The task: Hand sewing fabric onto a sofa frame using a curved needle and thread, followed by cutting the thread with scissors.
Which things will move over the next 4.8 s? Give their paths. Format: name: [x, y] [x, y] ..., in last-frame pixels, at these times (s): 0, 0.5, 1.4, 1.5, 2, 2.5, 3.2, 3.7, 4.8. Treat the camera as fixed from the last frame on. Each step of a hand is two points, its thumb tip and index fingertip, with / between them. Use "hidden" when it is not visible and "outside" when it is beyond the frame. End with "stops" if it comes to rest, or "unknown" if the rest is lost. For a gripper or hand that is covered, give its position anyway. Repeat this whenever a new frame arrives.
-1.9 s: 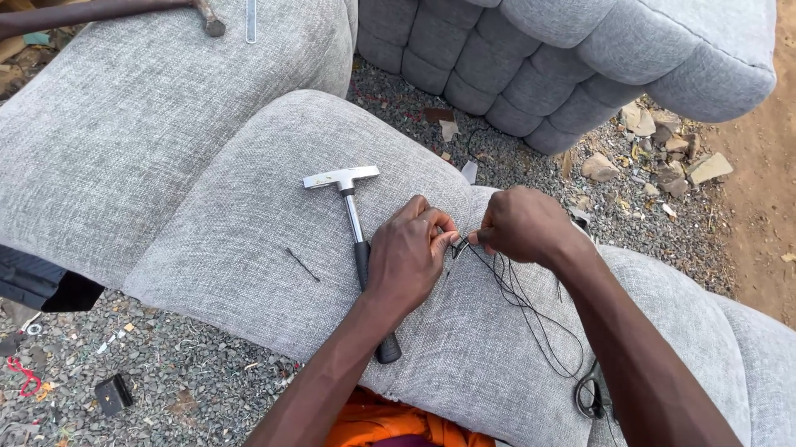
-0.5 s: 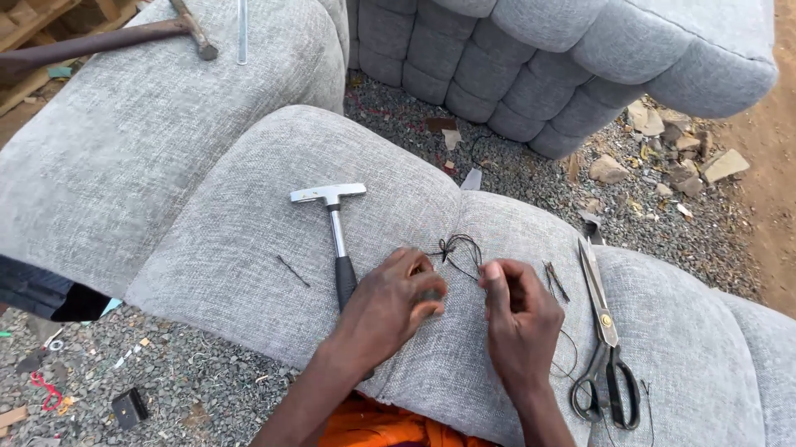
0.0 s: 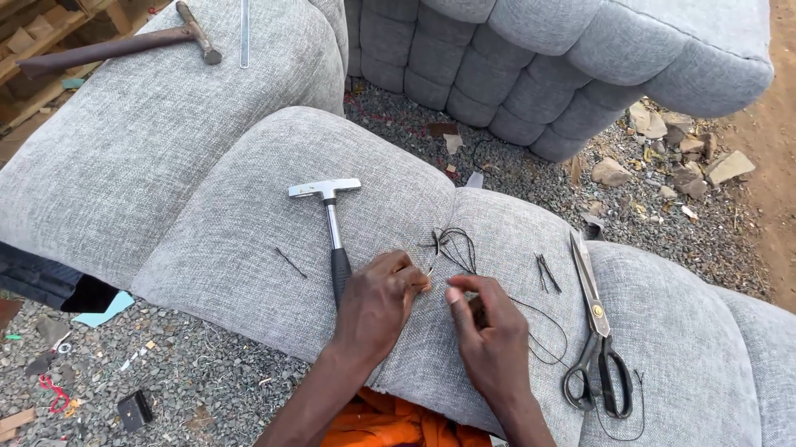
curved metal needle: [432, 264] [437, 272] [467, 356] [620, 356] [613, 329] [604, 295] [459, 251] [462, 252] [458, 243]
long black thread: [460, 253] [486, 281] [491, 281] [510, 324] [484, 363] [487, 345] [453, 326] stops
left hand: [423, 283]/[424, 284] [426, 295]/[427, 298] [455, 342]/[448, 316] [513, 353]/[515, 296] [466, 354]/[428, 357] [455, 337]/[434, 362] [447, 348]/[425, 373] stops
right hand: [452, 297]/[450, 283] [436, 309]/[426, 297] [496, 380]/[486, 382] [675, 390]/[641, 386] unknown

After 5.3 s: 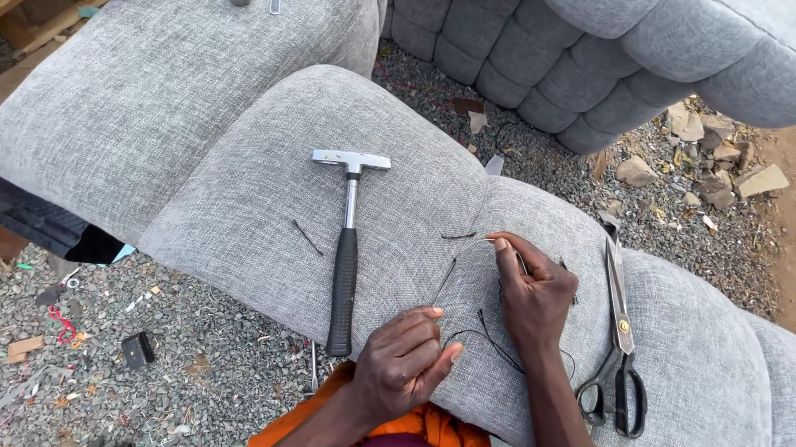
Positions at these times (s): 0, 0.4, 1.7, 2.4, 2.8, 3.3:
curved metal needle: [481, 241] [470, 243] [466, 237] [452, 265] [458, 257] [402, 324]
long black thread: [468, 332] [467, 331] [455, 311] [464, 344] [465, 346] [529, 343]
left hand: [457, 345]/[434, 369] [457, 343]/[433, 368] [492, 388]/[467, 388] [424, 310]/[436, 280] [441, 287]/[460, 270] [388, 304]/[402, 323]
right hand: [501, 245]/[496, 234] [490, 238]/[481, 239] [474, 235]/[480, 235] [467, 252]/[469, 252] [475, 246]/[478, 233] [431, 323]/[419, 314]

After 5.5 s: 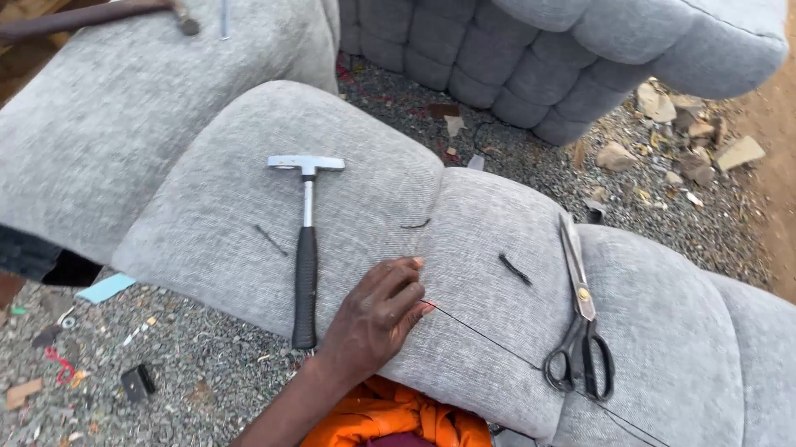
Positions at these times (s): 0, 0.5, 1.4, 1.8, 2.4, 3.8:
curved metal needle: hidden hidden [450, 268] [430, 241] [420, 238] [425, 246]
long black thread: [479, 333] [469, 317] [442, 315] [438, 324] [439, 325] [445, 331]
left hand: [428, 307]/[419, 300] [413, 310]/[415, 304] [407, 312]/[408, 302] [404, 309]/[405, 306] [403, 308]/[404, 300] [400, 302]/[400, 291]

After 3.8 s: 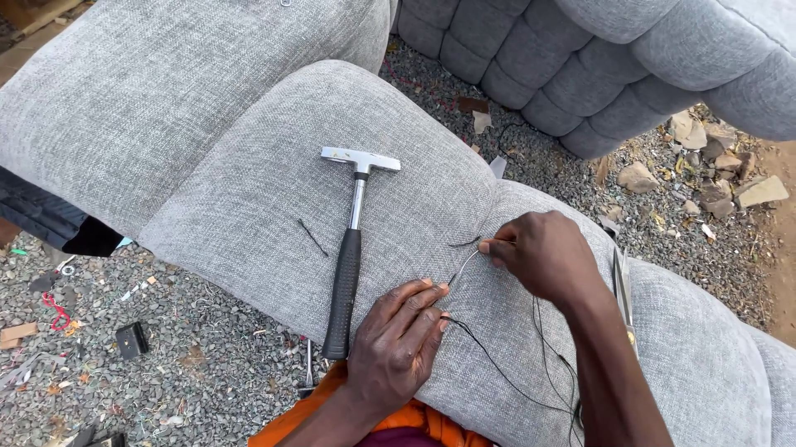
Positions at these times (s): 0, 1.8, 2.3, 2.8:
curved metal needle: [469, 258] [462, 267] stops
long black thread: [488, 355] [480, 343] [479, 338] [480, 346]
right hand: [482, 250]/[494, 247] [500, 243]/[496, 257] [498, 242]/[494, 258] [494, 250]/[494, 256]

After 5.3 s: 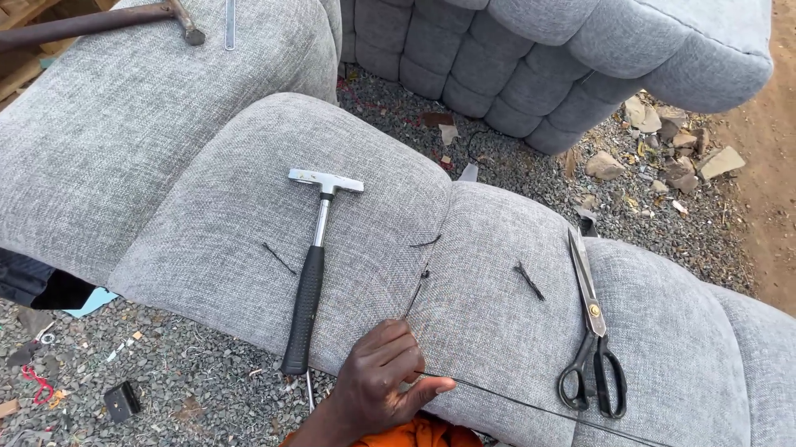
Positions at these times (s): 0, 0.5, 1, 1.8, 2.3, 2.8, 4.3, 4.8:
curved metal needle: hidden hidden [732, 394] [448, 268] [436, 267] [428, 267] [420, 268] [413, 280]
long black thread: [479, 389] [489, 400] [476, 356] [440, 351] [443, 350] [447, 351] [444, 352] [423, 329]
left hand: [453, 383]/[413, 387] [459, 384]/[412, 401] [433, 358]/[411, 397] [458, 378]/[433, 406] [463, 378]/[434, 407] [463, 380]/[439, 406] [468, 392]/[433, 409] [480, 423]/[467, 393]

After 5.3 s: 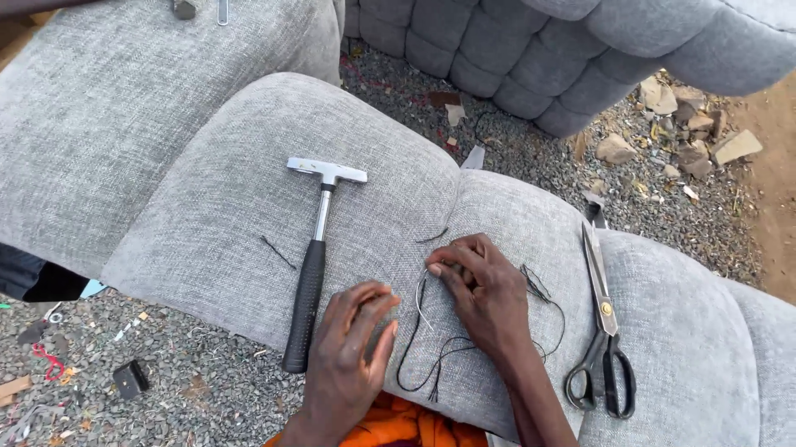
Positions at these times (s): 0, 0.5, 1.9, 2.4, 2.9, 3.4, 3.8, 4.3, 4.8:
curved metal needle: [420, 296] [412, 294] hidden hidden hidden [473, 287] [424, 265] [421, 265] [431, 268]
long black thread: [420, 366] [414, 369] [449, 347] [432, 371] [410, 288] [445, 322] [430, 316] [428, 318] [445, 324]
left hand: [397, 329]/[396, 299] [400, 306]/[404, 302] [404, 319]/[378, 338] [379, 314]/[354, 359] [414, 308]/[392, 297] [395, 302]/[393, 291] [397, 305]/[399, 289] [394, 303]/[397, 291] [394, 306]/[395, 296]

